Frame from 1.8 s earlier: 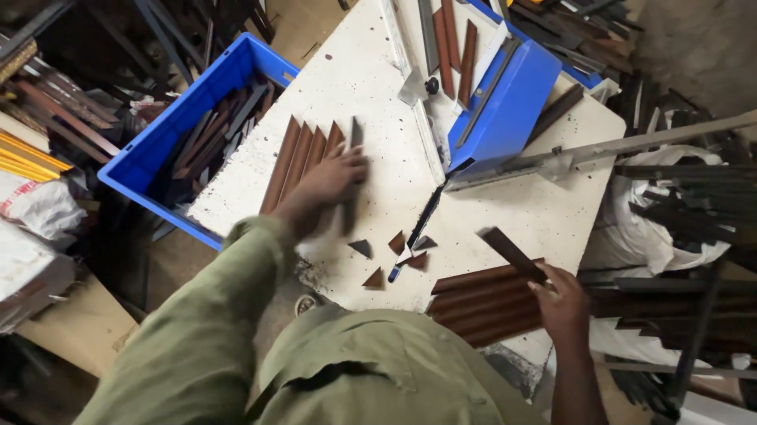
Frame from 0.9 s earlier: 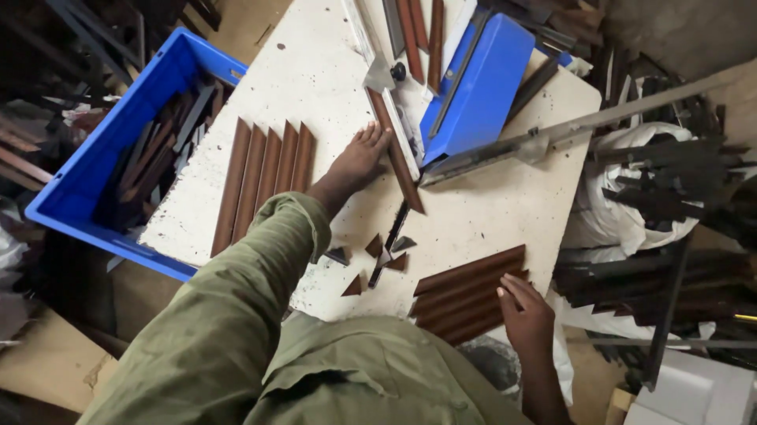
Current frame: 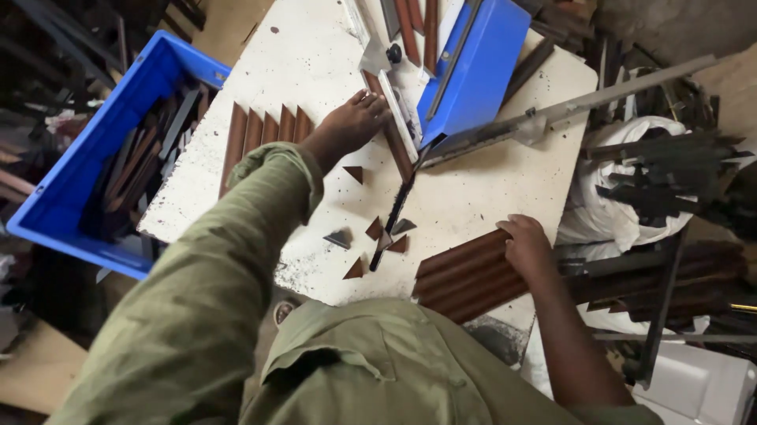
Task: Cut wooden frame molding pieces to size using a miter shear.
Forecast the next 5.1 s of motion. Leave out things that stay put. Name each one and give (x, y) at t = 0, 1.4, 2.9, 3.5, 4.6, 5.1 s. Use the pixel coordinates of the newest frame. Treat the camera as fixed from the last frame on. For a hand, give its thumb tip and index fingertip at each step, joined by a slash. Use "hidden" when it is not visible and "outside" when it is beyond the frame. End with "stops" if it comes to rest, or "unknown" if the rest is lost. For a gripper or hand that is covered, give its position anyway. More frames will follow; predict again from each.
short brown molding piece: (389, 128) (288, 137) stops
short brown molding piece: (465, 251) (391, 155) (395, 124) (368, 138) (303, 135) (303, 135)
short brown molding piece: (466, 268) (466, 268) (466, 268) (454, 265) (390, 140) (395, 131)
left hand: (376, 125)/(388, 106) (375, 175)/(375, 149) (397, 135)/(388, 94) (367, 141)/(377, 131) (379, 153)/(384, 117) (399, 153)/(392, 101)
right hand: (509, 239)/(500, 221) (422, 222)/(427, 198) (507, 262)/(512, 250) (502, 256)/(494, 237) (511, 278)/(518, 264) (521, 288)/(526, 276)

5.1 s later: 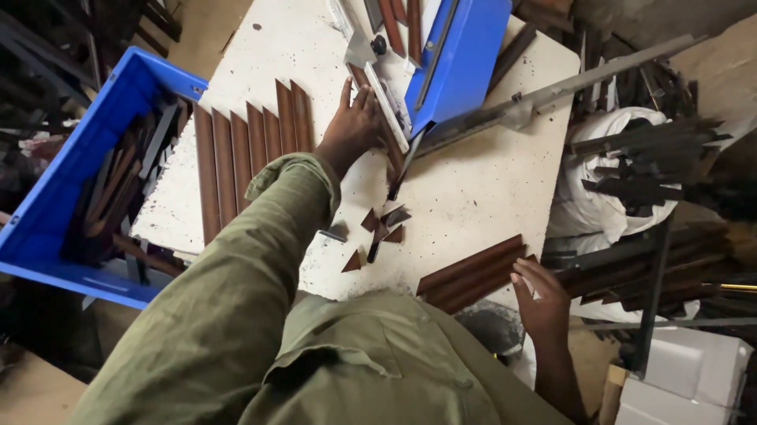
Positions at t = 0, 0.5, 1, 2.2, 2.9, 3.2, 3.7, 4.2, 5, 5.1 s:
short brown molding piece: (381, 125) (378, 130) (307, 174) (301, 132) stops
short brown molding piece: (470, 264) (470, 264) (455, 224) (376, 127) (352, 147) (315, 185) (297, 150) stops
short brown molding piece: (473, 280) (473, 280) (473, 280) (473, 280) (473, 280) (463, 283) (366, 182) (371, 136) (381, 120) (381, 123)
left hand: (386, 148)/(376, 96) (376, 142)/(376, 120) (295, 168)/(324, 161) (376, 140)/(369, 101) (371, 151)/(368, 129) (333, 179)/(332, 166) (368, 195)/(361, 171) (356, 153)/(368, 127) (386, 145)/(379, 99) (381, 145)/(380, 103)
right hand: (515, 276)/(519, 264) (510, 261)/(497, 246) (488, 248)/(486, 234) (523, 264)/(525, 256) (503, 272)/(502, 260) (506, 273)/(500, 258) (421, 218)/(422, 209) (533, 273)/(535, 267) (522, 286)/(524, 267) (523, 289)/(518, 262)

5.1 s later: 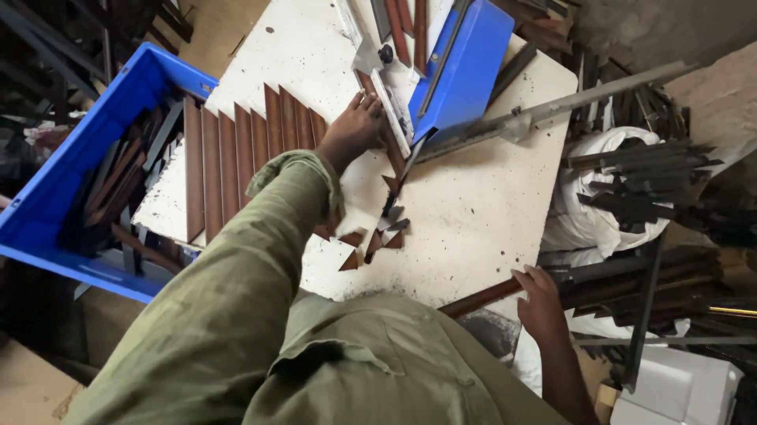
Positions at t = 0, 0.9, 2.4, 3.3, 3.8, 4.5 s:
bunch of mitered brown molding pieces: (220, 168) (220, 168) (220, 168) (321, 151) (227, 130) hidden
short brown molding piece: (383, 128) (316, 165) (316, 165) hidden hidden hidden
short brown molding piece: (484, 296) (363, 170) (363, 141) hidden hidden hidden
left hand: (383, 149)/(383, 107) (367, 189)/(363, 159) (359, 136)/(361, 137) (322, 156)/(291, 144) (180, 280)/(159, 260) (243, 303)/(233, 284)
right hand: (518, 298)/(514, 271) (420, 225)/(425, 205) (503, 268)/(503, 259) (325, 182)/(332, 177) (246, 105)/(240, 117) (345, 244)/(353, 212)

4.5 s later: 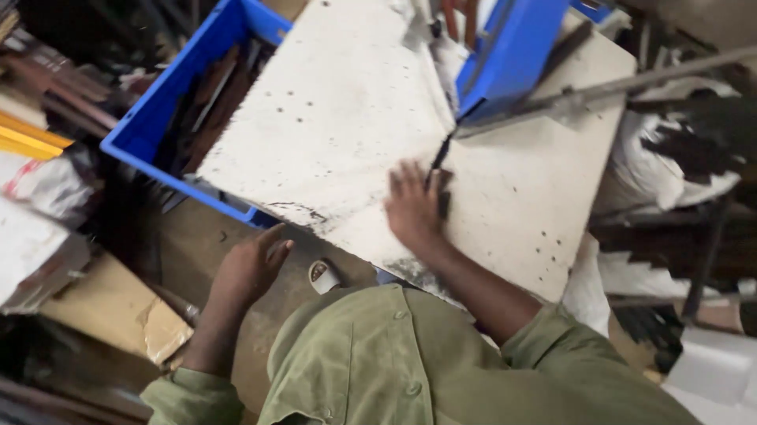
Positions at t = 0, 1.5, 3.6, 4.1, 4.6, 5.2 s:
long brown molding strip: hidden (186, 280) (278, 407) outside outside outside
left hand: (290, 244)/(280, 227) (305, 364)/(296, 358) outside outside outside outside
right hand: (386, 198)/(395, 167) (514, 339)/(508, 328) unknown

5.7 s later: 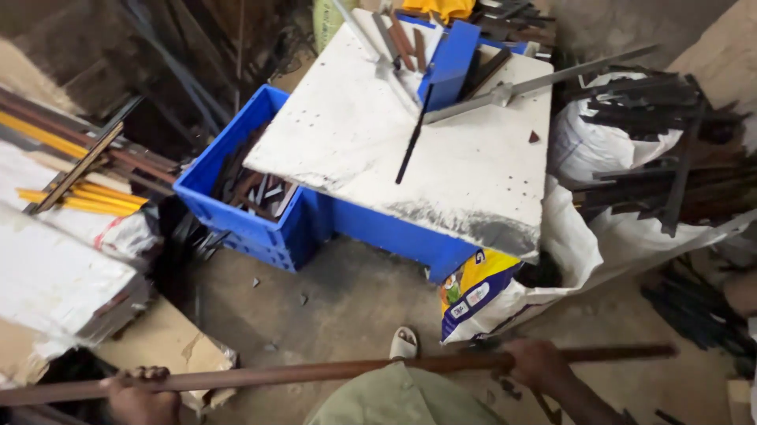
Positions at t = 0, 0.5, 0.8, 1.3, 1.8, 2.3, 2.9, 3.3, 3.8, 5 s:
long brown molding strip: (331, 372) (316, 228) (362, 174) (397, 102) (435, 79) (447, 74) (425, 63) (409, 52) (431, 69) (440, 59)
short brown molding piece: hidden hidden hidden hidden hidden hidden hidden (552, 24) (553, 60) (553, 60)
left hand: (99, 377)/(130, 371) (143, 273)/(158, 276) (196, 203)/(198, 206) unknown
right hand: (507, 369)/(508, 354) (504, 189)/(511, 184) (541, 164)/(550, 162) (503, 73)/(523, 50) (534, 30)/(553, 8) (537, 60)/(555, 45) (541, 46)/(561, 28) (544, 34)/(551, 29) (524, 64)/(528, 53) (548, 44)/(566, 30)

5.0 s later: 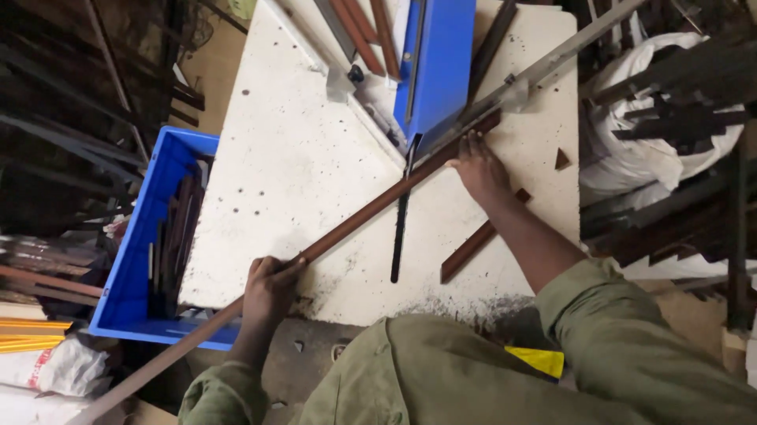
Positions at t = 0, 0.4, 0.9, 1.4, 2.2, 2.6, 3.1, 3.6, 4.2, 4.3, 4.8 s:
long brown molding strip: (290, 268) (272, 278) (250, 307) (297, 265) (290, 263) (279, 268) (251, 311) (307, 256) (300, 257) (301, 252) (246, 291)
short brown molding piece: hidden (448, 151) (486, 250) stops
short brown molding piece: hidden hidden hidden hidden hidden (448, 149) (494, 272) stops
left hand: (294, 277)/(303, 258) (295, 274)/(302, 256) (324, 273)/(333, 257) (292, 280)/(297, 262) (299, 264)/(306, 250) (300, 263)/(305, 249) (328, 269)/(332, 261) (293, 275)/(302, 258) (303, 264)/(311, 249) (305, 260)/(314, 245) (307, 259)/(313, 248)
right hand: (448, 163)/(466, 134) (454, 163)/(457, 145) (445, 238)/(446, 217) (443, 177)/(446, 150) (447, 163)/(462, 135) (451, 163)/(453, 144) (439, 237)/(440, 225) (442, 176)/(451, 149) (447, 161)/(460, 134) (448, 157)/(463, 130) (452, 174)/(452, 149)

